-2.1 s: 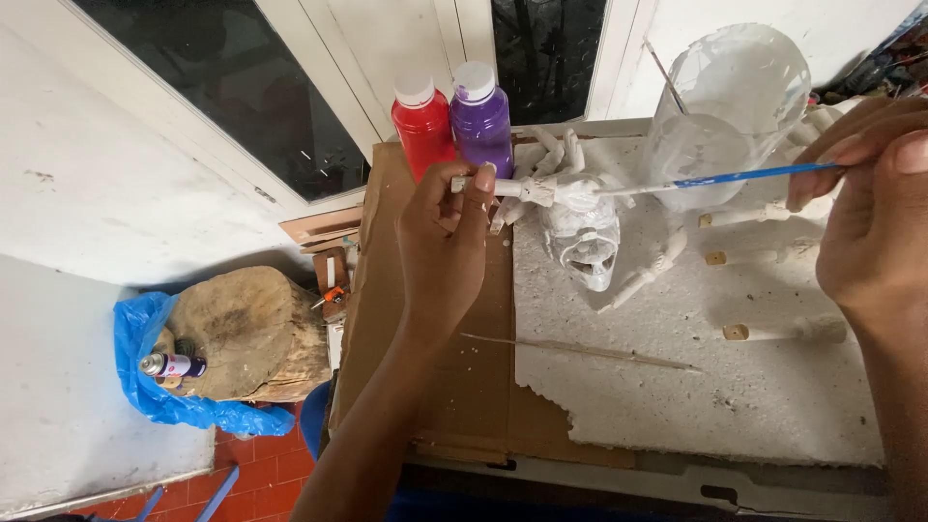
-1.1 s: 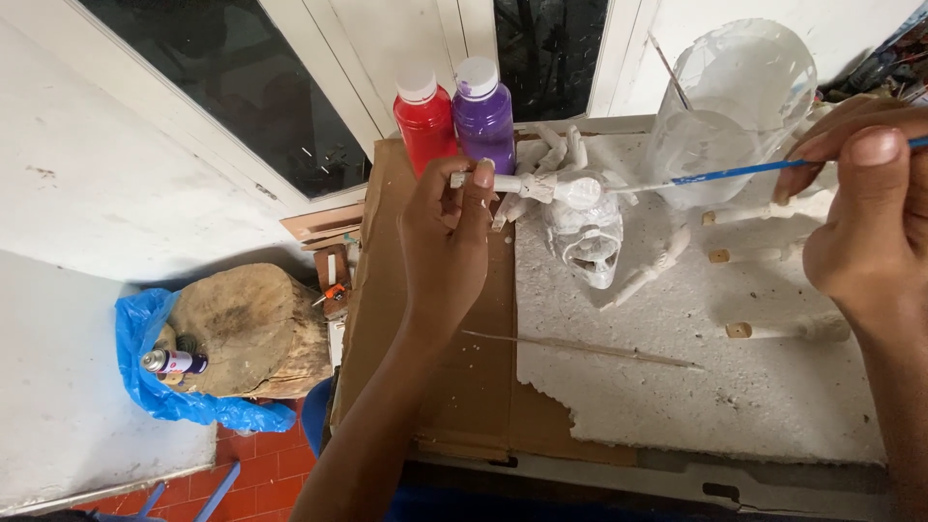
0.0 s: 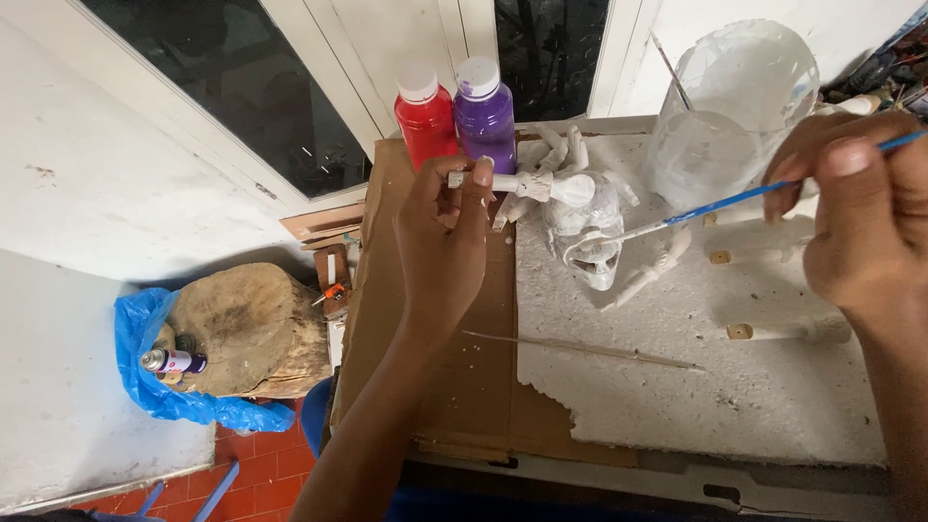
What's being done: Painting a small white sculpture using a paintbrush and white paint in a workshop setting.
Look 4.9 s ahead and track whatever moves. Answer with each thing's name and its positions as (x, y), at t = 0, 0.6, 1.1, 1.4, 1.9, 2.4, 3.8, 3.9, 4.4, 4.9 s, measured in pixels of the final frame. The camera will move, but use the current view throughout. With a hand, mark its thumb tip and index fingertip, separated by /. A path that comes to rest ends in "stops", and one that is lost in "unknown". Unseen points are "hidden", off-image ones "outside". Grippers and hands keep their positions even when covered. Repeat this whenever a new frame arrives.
blue-handled paintbrush: (751, 193) (758, 176) (724, 179) (734, 172) (723, 171) (728, 175) (737, 164) (732, 165) (745, 166) (751, 165)
right hand: (844, 139)/(809, 175) (894, 110)/(831, 160) (815, 155)/(770, 172) (854, 145)/(804, 158) (821, 154)/(778, 156) (829, 153)/(787, 162) (847, 140)/(802, 154) (840, 145)/(794, 152) (872, 141)/(814, 157) (905, 141)/(832, 155)

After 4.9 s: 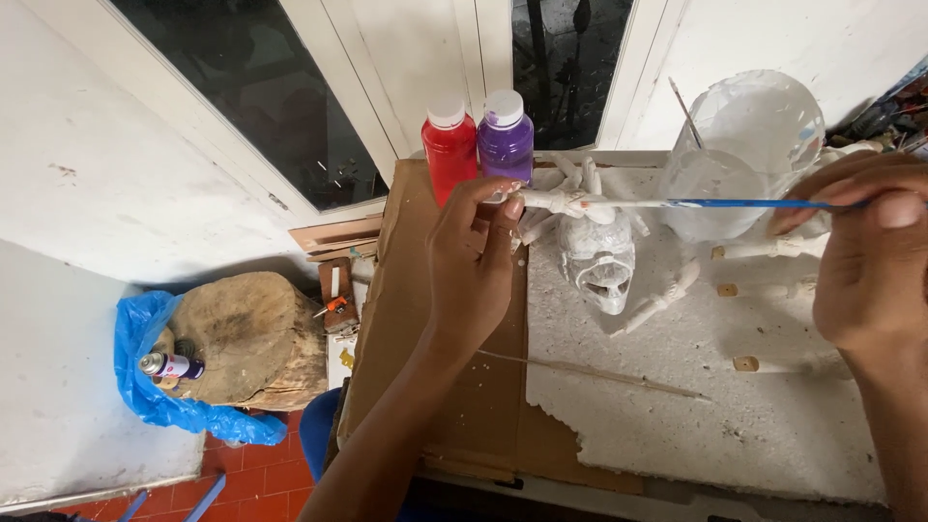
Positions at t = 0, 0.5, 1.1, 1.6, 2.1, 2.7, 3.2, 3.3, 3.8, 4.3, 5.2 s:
blue-handled paintbrush: (761, 204) (769, 225) (720, 266) (741, 254) (744, 244) (757, 210) (754, 203) (753, 212) (755, 200) (753, 202) (834, 122)
right hand: (903, 191)/(836, 199) (871, 186)/(823, 216) (771, 217)/(749, 253) (796, 213)/(761, 236) (812, 209)/(773, 225) (893, 200)/(830, 204) (872, 189)/(820, 200) (863, 190)/(816, 207) (858, 177)/(815, 190) (854, 188)/(805, 195) outside/(898, 175)

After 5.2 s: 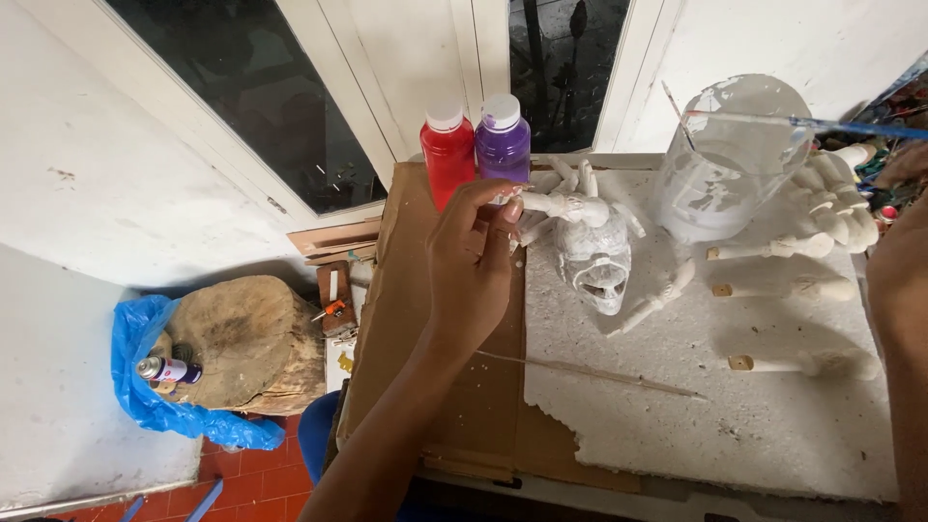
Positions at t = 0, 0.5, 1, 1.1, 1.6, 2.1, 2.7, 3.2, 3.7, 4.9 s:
blue-handled paintbrush: (826, 125) (794, 154) (767, 158) (764, 159) (766, 159) (819, 145) (926, 135) (748, 178) (726, 188) (725, 188)
right hand: outside/(889, 177) (847, 130)/(825, 147) (785, 132)/(788, 160) (789, 132)/(790, 159) (794, 133)/(787, 151) (876, 124)/(840, 148) outside (875, 136)/(811, 165) (849, 155)/(791, 170) (839, 157)/(785, 182)

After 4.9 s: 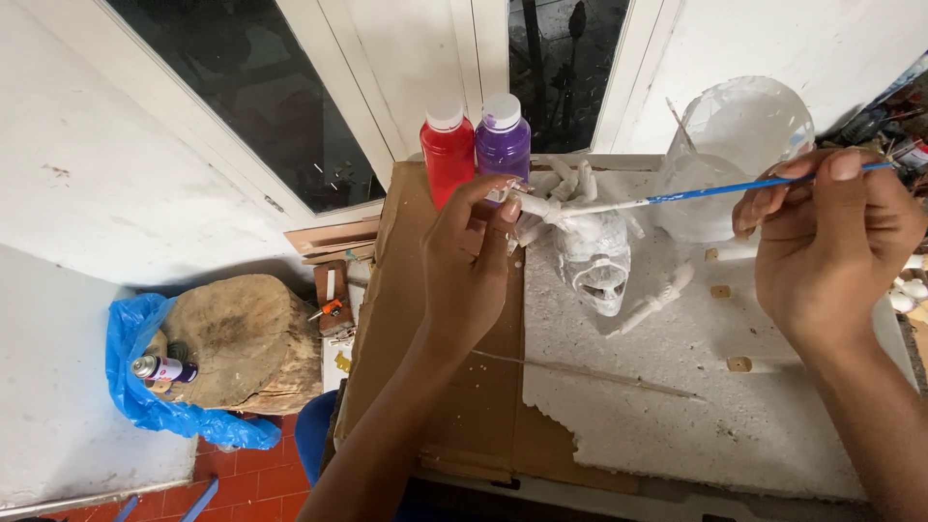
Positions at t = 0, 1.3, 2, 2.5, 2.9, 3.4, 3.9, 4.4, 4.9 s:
blue-handled paintbrush: (725, 188) (722, 202) (727, 189) (726, 187) (723, 189) (736, 184) (745, 196) (742, 194) (736, 205)
right hand: (839, 158)/(785, 183) (828, 169)/(793, 198) (840, 173)/(818, 187) (839, 172)/(816, 188) (833, 175)/(806, 198) (852, 168)/(825, 183) (860, 168)/(825, 188) (858, 170)/(826, 187) (850, 172)/(818, 197)

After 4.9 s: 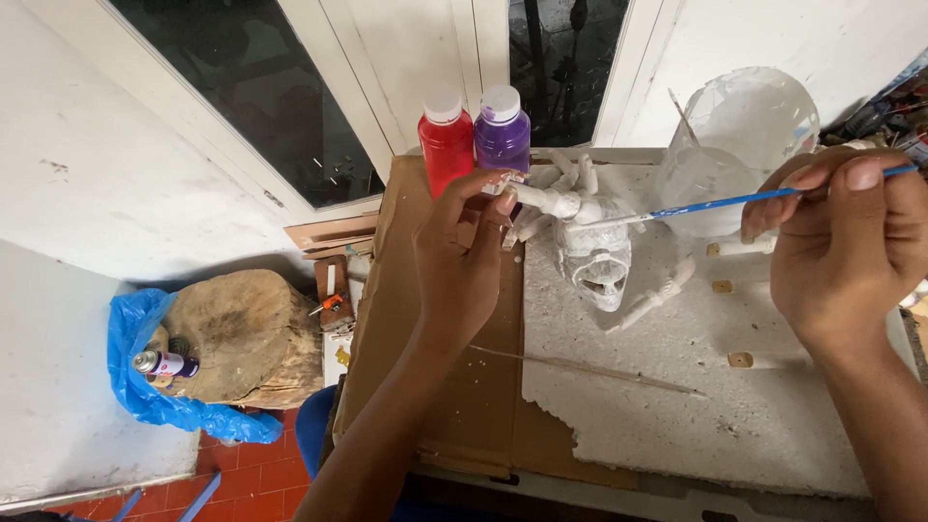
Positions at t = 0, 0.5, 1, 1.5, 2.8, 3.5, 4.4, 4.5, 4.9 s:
blue-handled paintbrush: (740, 199) (743, 189) (734, 191) (731, 206) (729, 220) (742, 208) (751, 192) (752, 193) (757, 199)
left hand: (505, 198)/(504, 180) (503, 194)/(495, 179) (511, 195)/(500, 184) (507, 191)/(494, 189) (508, 189)/(492, 207) (511, 200)/(504, 186) (516, 203)/(518, 182) stops
right hand: (857, 164)/(823, 191) (861, 168)/(840, 179) (854, 181)/(827, 191) (842, 195)/(806, 201) (836, 195)/(792, 216) (844, 187)/(811, 201) (872, 171)/(829, 184) (872, 170)/(816, 185) (879, 175)/(826, 191)

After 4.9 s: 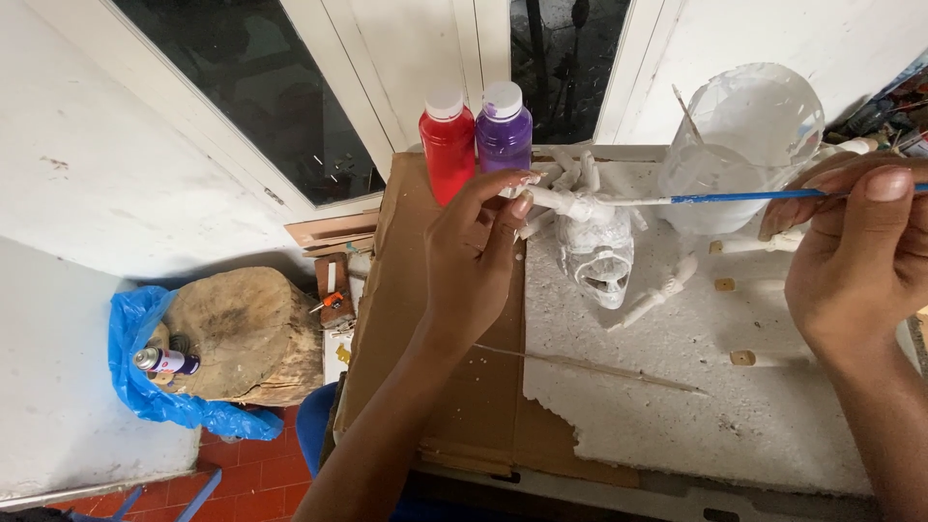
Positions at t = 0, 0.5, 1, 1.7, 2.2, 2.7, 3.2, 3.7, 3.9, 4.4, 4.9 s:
small white sculpted limb: (558, 202) (554, 201) (554, 209) (561, 182) (557, 179) (570, 186) stops
left hand: (520, 200)/(525, 178) (517, 195)/(517, 178) (521, 197)/(517, 188) (507, 194)/(506, 178) (504, 193)/(500, 177) (519, 201)/(519, 180) (520, 202)/(517, 183) (521, 198)/(515, 182) (522, 198)/(516, 182) (517, 198)/(511, 177) (516, 199)/(514, 184)
right hand: (888, 172)/(834, 188) (859, 180)/(834, 189) (856, 176)/(831, 192) (899, 174)/(838, 180) (890, 169)/(833, 186) (893, 173)/(838, 181) (907, 175)/(838, 186) (897, 175)/(831, 184) (891, 175)/(843, 188) (873, 184)/(834, 195) (879, 179)/(830, 196)

